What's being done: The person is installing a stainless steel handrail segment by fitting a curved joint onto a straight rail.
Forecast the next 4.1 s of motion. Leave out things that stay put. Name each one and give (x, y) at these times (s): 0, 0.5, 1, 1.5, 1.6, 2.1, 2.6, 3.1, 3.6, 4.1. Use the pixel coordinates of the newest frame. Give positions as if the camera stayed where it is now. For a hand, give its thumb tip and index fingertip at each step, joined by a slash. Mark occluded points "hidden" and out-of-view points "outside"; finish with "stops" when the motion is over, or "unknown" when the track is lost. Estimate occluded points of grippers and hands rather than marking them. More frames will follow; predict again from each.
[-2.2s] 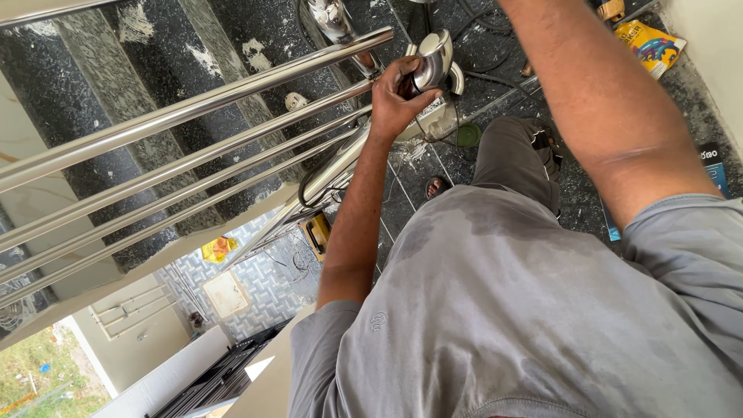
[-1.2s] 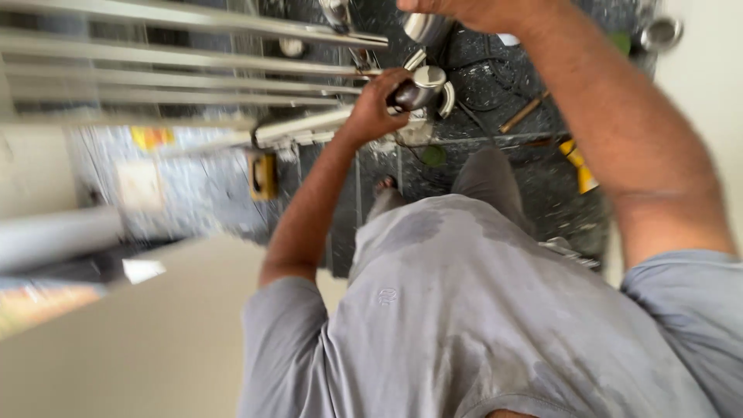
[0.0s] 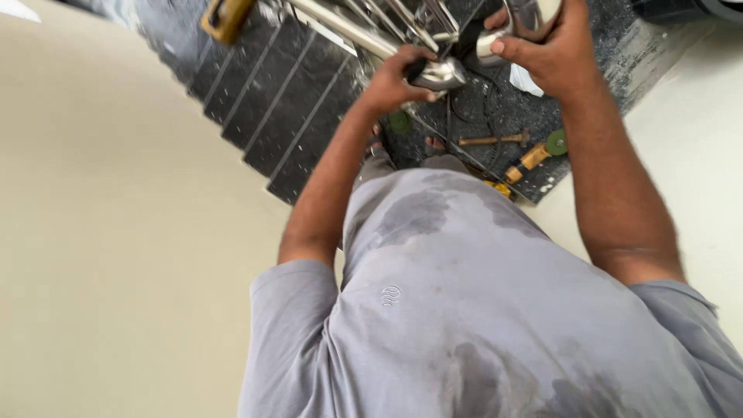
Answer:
long steel handrail with curved end: (528, 17) (537, 25) (535, 17) (545, 11) (543, 13) (550, 5) outside outside outside (554, 2)
curved steel elbow joint: (439, 75) (437, 103) (439, 91) (453, 91) (449, 85) (455, 76) (444, 75) stops
left hand: (432, 99)/(431, 60) (426, 90)/(431, 84) (421, 78)/(434, 74) (430, 79)/(440, 75) (427, 77)/(439, 73) (422, 73)/(449, 61) (415, 84)/(444, 62) stops
right hand: (496, 49)/(515, 4) (503, 59)/(511, 16) (503, 62)/(515, 9) (508, 65)/(512, 10) stops

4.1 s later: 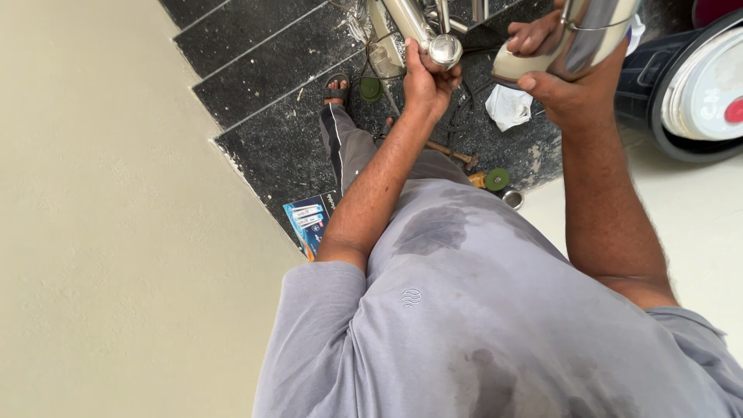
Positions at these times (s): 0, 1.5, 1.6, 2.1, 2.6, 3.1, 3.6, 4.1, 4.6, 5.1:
long steel handrail with curved end: (594, 33) (578, 43) (576, 44) (575, 40) (573, 47) (562, 55) (555, 52) (551, 65) (551, 51) (548, 46)
curved steel elbow joint: (442, 51) (441, 64) (441, 64) (442, 62) (440, 61) (433, 65) (430, 66) (418, 77) (417, 102) (430, 75)
left hand: (407, 42)/(446, 47) (424, 40)/(429, 57) (422, 40)/(429, 57) (424, 38)/(429, 52) (423, 36)/(427, 51) (418, 36)/(423, 47) (423, 31)/(422, 52) (412, 35)/(415, 52) (420, 80)/(421, 72) (415, 51)/(434, 58)
right hand: (520, 76)/(555, 5) (519, 76)/(552, 23) (517, 75)/(547, 28) (523, 68)/(558, 12) (525, 83)/(545, 41) (519, 94)/(538, 55) (513, 98)/(533, 59) (512, 103)/(543, 50) (513, 106)/(546, 43) (504, 115)/(536, 53)

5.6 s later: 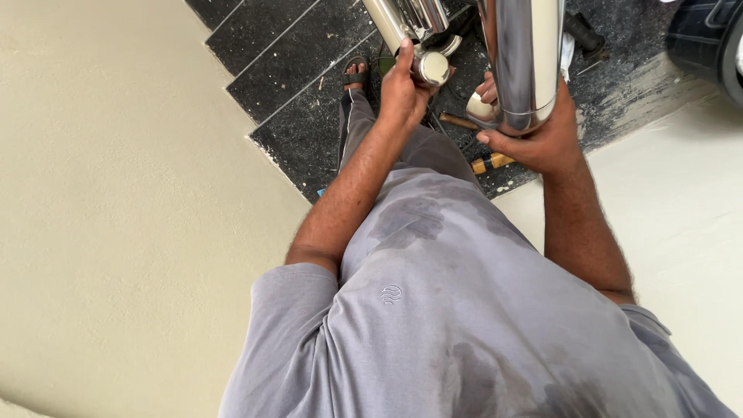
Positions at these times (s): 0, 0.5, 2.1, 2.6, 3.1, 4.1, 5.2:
long steel handrail with curved end: (522, 62) (524, 59) (537, 54) (535, 68) (546, 70) (548, 76) (559, 76)
curved steel elbow joint: (431, 67) (426, 53) (419, 50) hidden hidden (454, 88) (472, 76)
left hand: (402, 43)/(423, 49) (401, 36)/(420, 48) (463, 38)/(444, 6) unknown
right hand: (477, 137)/(506, 71) (476, 138)/(500, 77) (492, 134)/(533, 61) (496, 122)/(541, 53) (500, 124)/(550, 52) (569, 126)/(529, 66) (543, 135)/(523, 78)

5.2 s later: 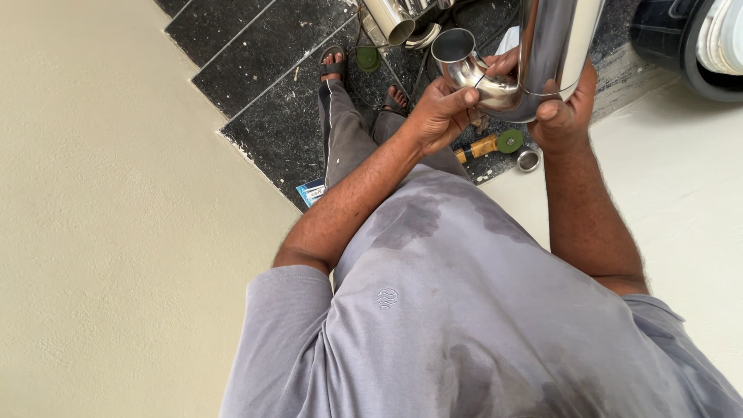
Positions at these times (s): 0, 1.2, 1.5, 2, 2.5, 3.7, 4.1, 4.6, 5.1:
long steel handrail with curved end: (557, 55) (561, 55) (566, 50) (567, 51) (566, 51) (570, 53) (572, 57) (572, 54) (565, 53)
curved steel elbow joint: (460, 60) (461, 89) (471, 73) (477, 66) (483, 62) (463, 98) (465, 94) (463, 90) (474, 71)
left hand: (473, 90)/(485, 75) (444, 87)/(448, 61) (473, 85)/(478, 44) (473, 79)/(483, 38) (490, 96)/(494, 52) (496, 81)/(500, 61) (497, 55)/(504, 60) (475, 57)/(492, 53) (487, 71)/(497, 41)
right hand: (543, 115)/(519, 58) (548, 122)/(530, 24) (494, 118)/(514, 47) (493, 111)/(519, 61) (485, 107)/(523, 55) (490, 112)/(511, 54) (483, 107)/(514, 62) (485, 104)/(513, 60) (489, 90)/(522, 46)

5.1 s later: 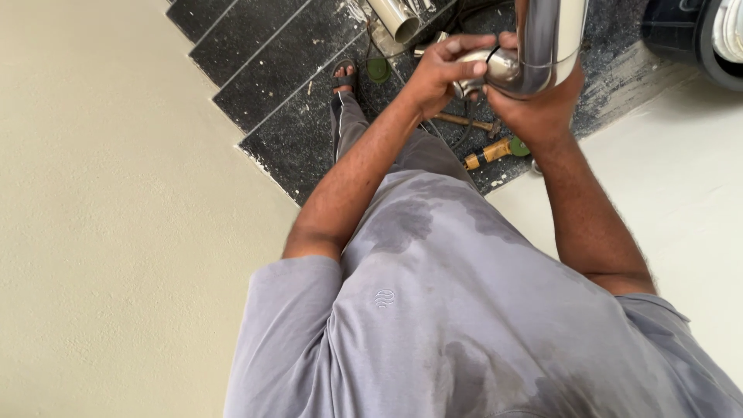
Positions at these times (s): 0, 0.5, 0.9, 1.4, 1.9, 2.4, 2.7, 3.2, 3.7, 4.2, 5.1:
long steel handrail with curved end: (550, 42) (540, 39) (544, 40) (543, 42) (542, 43) (545, 44) (555, 46) (547, 53) (544, 55) (540, 57) (477, 20)
curved steel elbow joint: (469, 70) (466, 64) (469, 66) (464, 75) (458, 67) (462, 61) (466, 60) (462, 64) (468, 61) (475, 64) (444, 82)
left hand: (481, 67)/(490, 40) (475, 71)/(484, 38) (475, 73)/(488, 39) (465, 55)/(484, 42) (471, 79)/(463, 47) (474, 71)/(474, 40) (478, 72)/(479, 40) (476, 74)/(478, 43) (477, 75)/(479, 38) (476, 62)/(490, 37) (463, 114)/(488, 83)
right hand: (481, 83)/(509, 38) (480, 83)/(511, 38) (474, 92)/(505, 39) (479, 90)/(503, 43) (481, 87)/(504, 43) (483, 85)/(511, 35) (480, 89)/(505, 41) (475, 89)/(497, 53) (476, 98)/(498, 49) (480, 96)/(498, 48) (478, 105)/(508, 69)

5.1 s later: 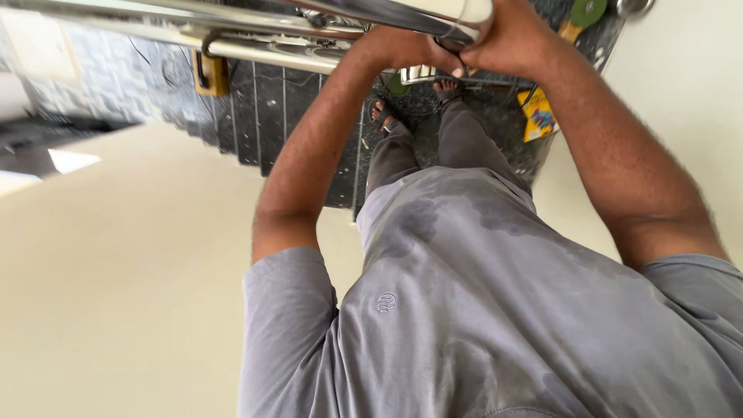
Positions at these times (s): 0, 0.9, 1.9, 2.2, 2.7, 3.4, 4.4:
long steel handrail with curved end: (401, 12) (243, 1) (435, 12) outside outside outside outside
curved steel elbow joint: (420, 72) (403, 81) (481, 68) (439, 36) hidden hidden hidden
curved steel elbow joint: (418, 30) (418, 30) (454, 31) (453, 57) (445, 67) (441, 66) (440, 72)
left hand: (454, 79)/(457, 35) (432, 76)/(425, 47) (485, 74)/(484, 67) (474, 29)/outside (461, 40)/(477, 33) (468, 35)/(473, 35) (472, 40)/(474, 44)
right hand: (459, 63)/(458, 12) (480, 90)/(494, 66) (449, 37)/(458, 38) (463, 65)/(463, 41) (433, 91)/(467, 43) (425, 77)/(469, 38) (440, 67)/(463, 38)

